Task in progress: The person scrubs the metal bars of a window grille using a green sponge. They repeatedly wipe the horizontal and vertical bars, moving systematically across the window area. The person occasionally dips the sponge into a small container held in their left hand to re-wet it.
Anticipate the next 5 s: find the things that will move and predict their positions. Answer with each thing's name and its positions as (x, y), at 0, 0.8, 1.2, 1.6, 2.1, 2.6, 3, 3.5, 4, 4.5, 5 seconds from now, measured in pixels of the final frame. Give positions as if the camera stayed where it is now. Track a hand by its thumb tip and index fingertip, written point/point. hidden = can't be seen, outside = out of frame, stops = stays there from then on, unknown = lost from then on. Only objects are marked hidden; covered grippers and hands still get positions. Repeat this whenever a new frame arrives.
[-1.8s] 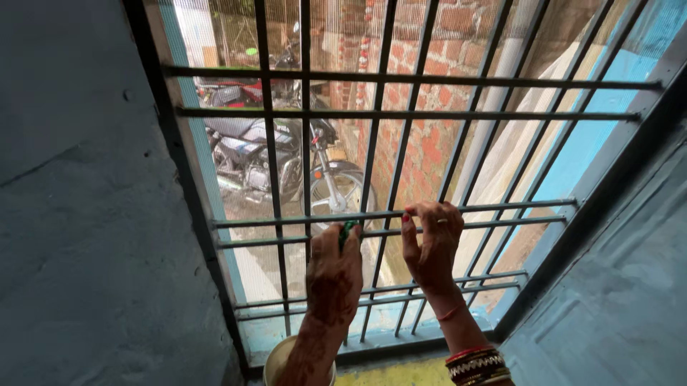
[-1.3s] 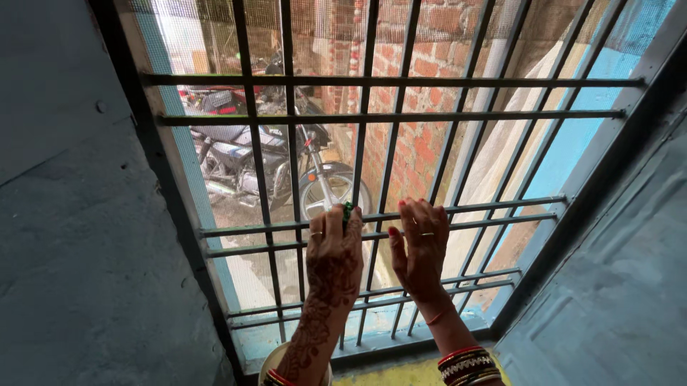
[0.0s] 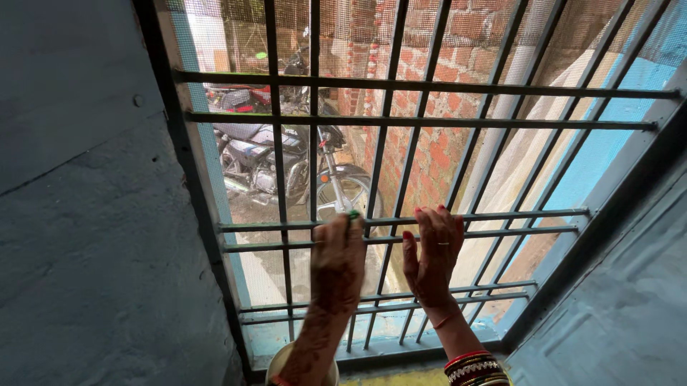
green sponge: (351, 219) (371, 217) (376, 182) (372, 164) (369, 183) (371, 174) (403, 119) (343, 105) (330, 106) (362, 116) (364, 99)
left hand: (356, 229)/(356, 213) (378, 228)/(377, 218) (383, 194)/(381, 183) (381, 173)/(381, 162) (373, 193)/(375, 180) (380, 181)/(378, 171) (405, 140)/(407, 119) (345, 116)/(342, 113) (334, 122)/(333, 116) (365, 133)/(370, 116) (369, 118)/(372, 107)
right hand: (405, 233)/(416, 211) (406, 233)/(416, 211) (406, 233)/(414, 210) (403, 232)/(412, 210) (401, 233)/(410, 211) (402, 236)/(411, 212) (424, 177)/(430, 157) (403, 141)/(415, 112) (408, 124)/(409, 116) stops

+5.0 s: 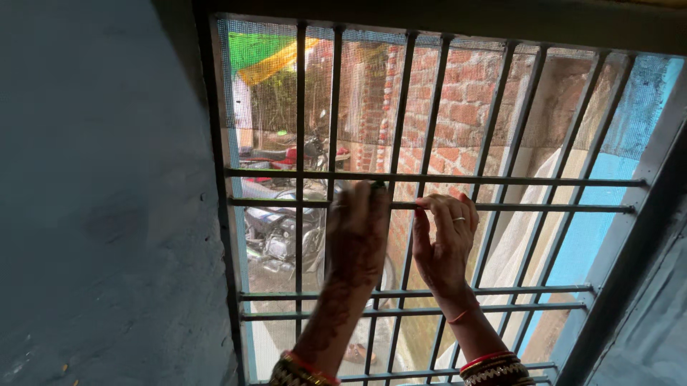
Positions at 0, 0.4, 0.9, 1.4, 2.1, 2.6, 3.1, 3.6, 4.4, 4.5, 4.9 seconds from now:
green sponge: (377, 187) (366, 190) (383, 190) (339, 186) (341, 190) (358, 187) (369, 193) (360, 192) (362, 201) (366, 205) (294, 200)
left hand: (380, 202)/(383, 193) (364, 206)/(368, 192) (388, 206)/(386, 198) (344, 199)/(343, 188) (346, 204)/(346, 191) (356, 205)/(358, 188) (370, 217)/(369, 197) (359, 210)/(364, 192) (370, 214)/(371, 202) (371, 216)/(372, 205) (304, 208)/(298, 198)
right hand: (417, 208)/(418, 202) (418, 210)/(419, 202) (418, 209)/(421, 198) (416, 215)/(418, 198) (410, 229)/(412, 204) (402, 234)/(407, 203) stops

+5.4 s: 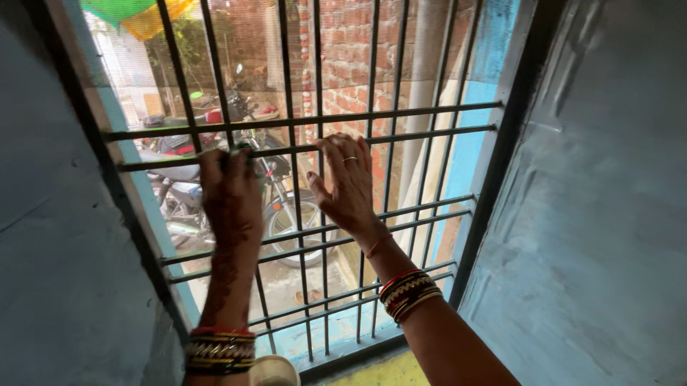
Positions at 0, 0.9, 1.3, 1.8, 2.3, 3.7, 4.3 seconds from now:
green sponge: (240, 155) (220, 159) (242, 170) (250, 192) (245, 205) (250, 207) (254, 216)
left hand: (250, 163)/(246, 150) (226, 165)/(222, 157) (250, 173)/(241, 166) (254, 199)/(250, 190) (252, 206)/(241, 199) (254, 205)/(248, 204) (255, 219)/(252, 213)

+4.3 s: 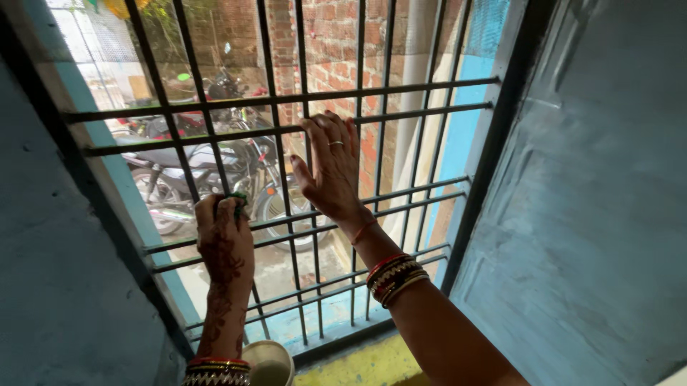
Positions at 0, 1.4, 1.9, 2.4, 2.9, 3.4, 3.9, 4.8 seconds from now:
green sponge: (237, 203) (299, 178) (287, 195) (285, 195) (296, 217) (325, 208) (326, 213) (313, 217)
left hand: (239, 205)/(235, 199) (281, 191)/(269, 171) (267, 202)/(248, 173) (253, 203)/(231, 177) (248, 203)/(233, 178) (268, 213)/(248, 186) (272, 230)/(268, 206) (288, 241)/(265, 211)
right hand: (296, 159)/(303, 121) (304, 185)/(305, 169) (289, 206)/(277, 189) (283, 204)/(278, 193) (299, 225)/(291, 214) (333, 218)/(326, 207) (336, 224)/(322, 204) (320, 217)/(313, 204)

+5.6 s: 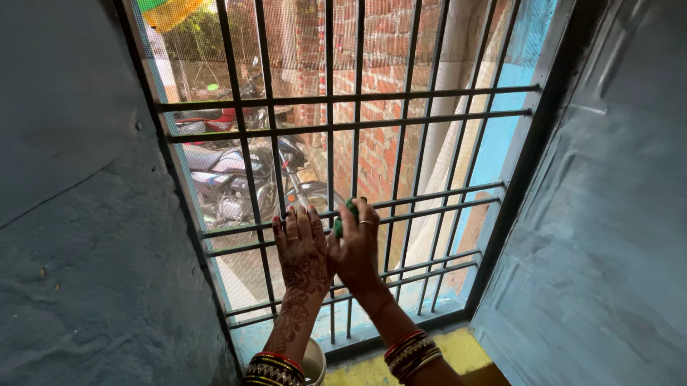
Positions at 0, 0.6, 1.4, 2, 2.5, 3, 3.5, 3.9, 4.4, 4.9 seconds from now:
green sponge: (346, 218) (374, 201) (368, 206) (390, 202) (410, 200) (378, 205) (384, 207) (425, 197) (422, 193) (417, 200)
left hand: (327, 232)/(307, 205) (355, 245)/(336, 204) (348, 242)/(337, 205) (346, 242)/(336, 206) (344, 234)/(338, 205) (345, 235)/(339, 206) (348, 231)/(337, 204) (391, 238)/(377, 205) (410, 228)/(404, 202) (405, 236)/(398, 203)
right hand: (341, 226)/(345, 210) (367, 215)/(364, 203) (369, 219)/(364, 210) (388, 210)/(383, 204) (413, 205)/(409, 196) (380, 216)/(374, 207) (381, 217)/(378, 209) (423, 207)/(420, 201) (424, 206)/(421, 196) (421, 210)/(415, 199)

